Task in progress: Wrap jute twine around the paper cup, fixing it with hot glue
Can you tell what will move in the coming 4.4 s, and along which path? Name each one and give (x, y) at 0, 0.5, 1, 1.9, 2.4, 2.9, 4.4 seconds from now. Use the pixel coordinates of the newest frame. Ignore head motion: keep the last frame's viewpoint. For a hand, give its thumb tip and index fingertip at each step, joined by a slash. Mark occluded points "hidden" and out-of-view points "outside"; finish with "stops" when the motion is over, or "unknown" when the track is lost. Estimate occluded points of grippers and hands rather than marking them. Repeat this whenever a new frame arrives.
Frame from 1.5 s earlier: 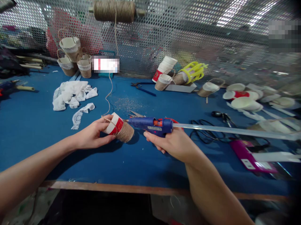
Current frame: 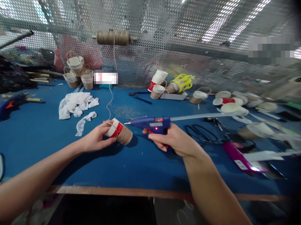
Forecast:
red and white paper cup partly wrapped in twine: (119, 132) (118, 127) (119, 130) (122, 136) (123, 137) (123, 137) (118, 136)
blue hot glue gun: (153, 124) (147, 107) (144, 113) stops
left hand: (115, 139)/(116, 139) (114, 132)/(115, 132) (116, 136)/(118, 135) (117, 141)/(120, 138) (116, 143)/(121, 138) (116, 146)/(118, 145) (122, 144)/(119, 141)
right hand: (147, 136)/(147, 136) (145, 110)/(146, 115) (128, 111)/(130, 112) (125, 120)/(129, 122) (126, 122)/(129, 126) (127, 122)/(131, 127) (122, 129)/(124, 132)

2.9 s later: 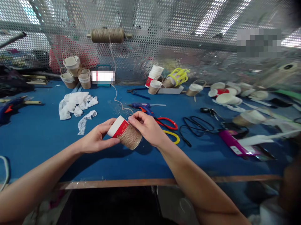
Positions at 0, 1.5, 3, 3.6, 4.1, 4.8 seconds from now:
red and white paper cup partly wrapped in twine: (125, 133) (121, 132) (122, 133) (125, 137) (123, 131) (120, 124)
blue hot glue gun: (143, 108) (143, 108) (143, 108) (143, 108) (142, 108) (145, 118)
strand of jute twine: (116, 98) (112, 102) (113, 101) (98, 101) (108, 99) (108, 99)
left hand: (119, 141)/(121, 140) (124, 139)/(121, 137) (123, 137)/(122, 136) (124, 141)/(124, 140) (122, 134)/(124, 131) (118, 129)/(120, 127)
right hand: (128, 118)/(132, 123) (123, 125)/(126, 127) (124, 123)/(125, 126) (107, 121)/(108, 123) (143, 109)/(145, 107) (138, 126)/(140, 128)

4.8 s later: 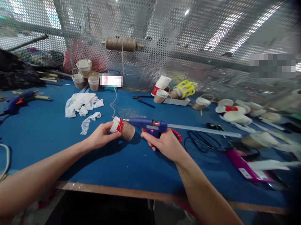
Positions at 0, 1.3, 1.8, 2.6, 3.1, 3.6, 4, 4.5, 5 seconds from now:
blue hot glue gun: (150, 126) (147, 135) (151, 133) (153, 133) (154, 132) (150, 136) (147, 138) (154, 130) (148, 136)
left hand: (121, 134)/(123, 131) (120, 132)/(121, 131) (121, 133)/(121, 134) (120, 135)/(123, 134) (120, 136)/(123, 136) stops
right hand: (142, 133)/(143, 135) (142, 141)/(143, 142) (144, 137)/(142, 137) (146, 141)/(145, 138) (147, 138)/(150, 142) (145, 143)/(142, 141) (143, 143)/(144, 146) (147, 136)/(153, 145) (143, 143)/(141, 144)

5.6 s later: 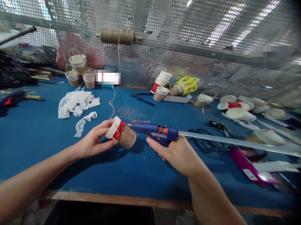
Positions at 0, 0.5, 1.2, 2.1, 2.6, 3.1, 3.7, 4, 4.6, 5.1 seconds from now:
red and white paper cup partly wrapped in twine: (121, 133) (121, 133) (121, 132) (118, 127) (115, 123) (118, 130) (123, 138) (124, 139) (125, 141) (124, 142)
blue hot glue gun: (157, 133) (157, 132) (158, 133) (159, 118) (146, 109) (144, 119) stops
strand of jute twine: (112, 100) (112, 100) (112, 100) (112, 100) (112, 100) (106, 100) (118, 99) (118, 99) (120, 99) (118, 102)
left hand: (117, 141)/(119, 141) (117, 141)/(118, 142) (117, 141)/(118, 142) (114, 133)/(115, 133) (112, 129)/(114, 127) (115, 136)/(119, 132) (119, 143)/(122, 141) (119, 145)/(122, 142) (119, 150)/(123, 147) (118, 149)/(122, 145)
right hand: (148, 139)/(157, 150) (148, 139)/(157, 150) (148, 141)/(153, 147) (152, 125)/(153, 127) (144, 111)/(146, 110) (112, 126)/(117, 126) (129, 123)/(132, 126) (128, 124)/(132, 127) (129, 126)/(132, 130) (130, 126)/(132, 133)

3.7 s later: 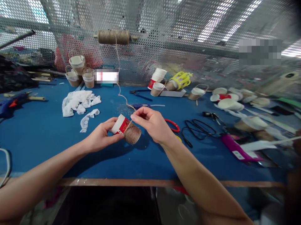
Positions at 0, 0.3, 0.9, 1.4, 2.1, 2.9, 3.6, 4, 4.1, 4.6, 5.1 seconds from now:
red and white paper cup partly wrapped in twine: (127, 129) (127, 130) (128, 132) (127, 133) (125, 132) (121, 130) (121, 132) (119, 132) (120, 131) (125, 130) (127, 134)
strand of jute twine: (120, 95) (120, 95) (121, 95) (120, 97) (120, 98) (117, 97) (119, 98) (114, 99) stops
right hand: (131, 116)/(134, 118) (131, 117)/(134, 119) (132, 118)/(134, 122) (132, 119)/(134, 125) (131, 119)/(132, 124) (128, 125)/(130, 129) (127, 126)/(129, 130) (123, 129)/(124, 132) (126, 126)/(127, 127) (130, 117)/(129, 118) (133, 113)/(130, 114)

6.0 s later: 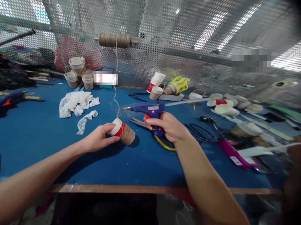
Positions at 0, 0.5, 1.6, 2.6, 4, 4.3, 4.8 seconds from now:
blue hot glue gun: (150, 111) (151, 127) (147, 133) (150, 128) (153, 126) (152, 125) (152, 128)
right hand: (145, 120)/(145, 121) (145, 135)/(146, 136) (145, 139)/(143, 140) (147, 135)/(144, 133) (148, 134)/(158, 141) (148, 133)/(156, 140) (147, 137)/(150, 140)

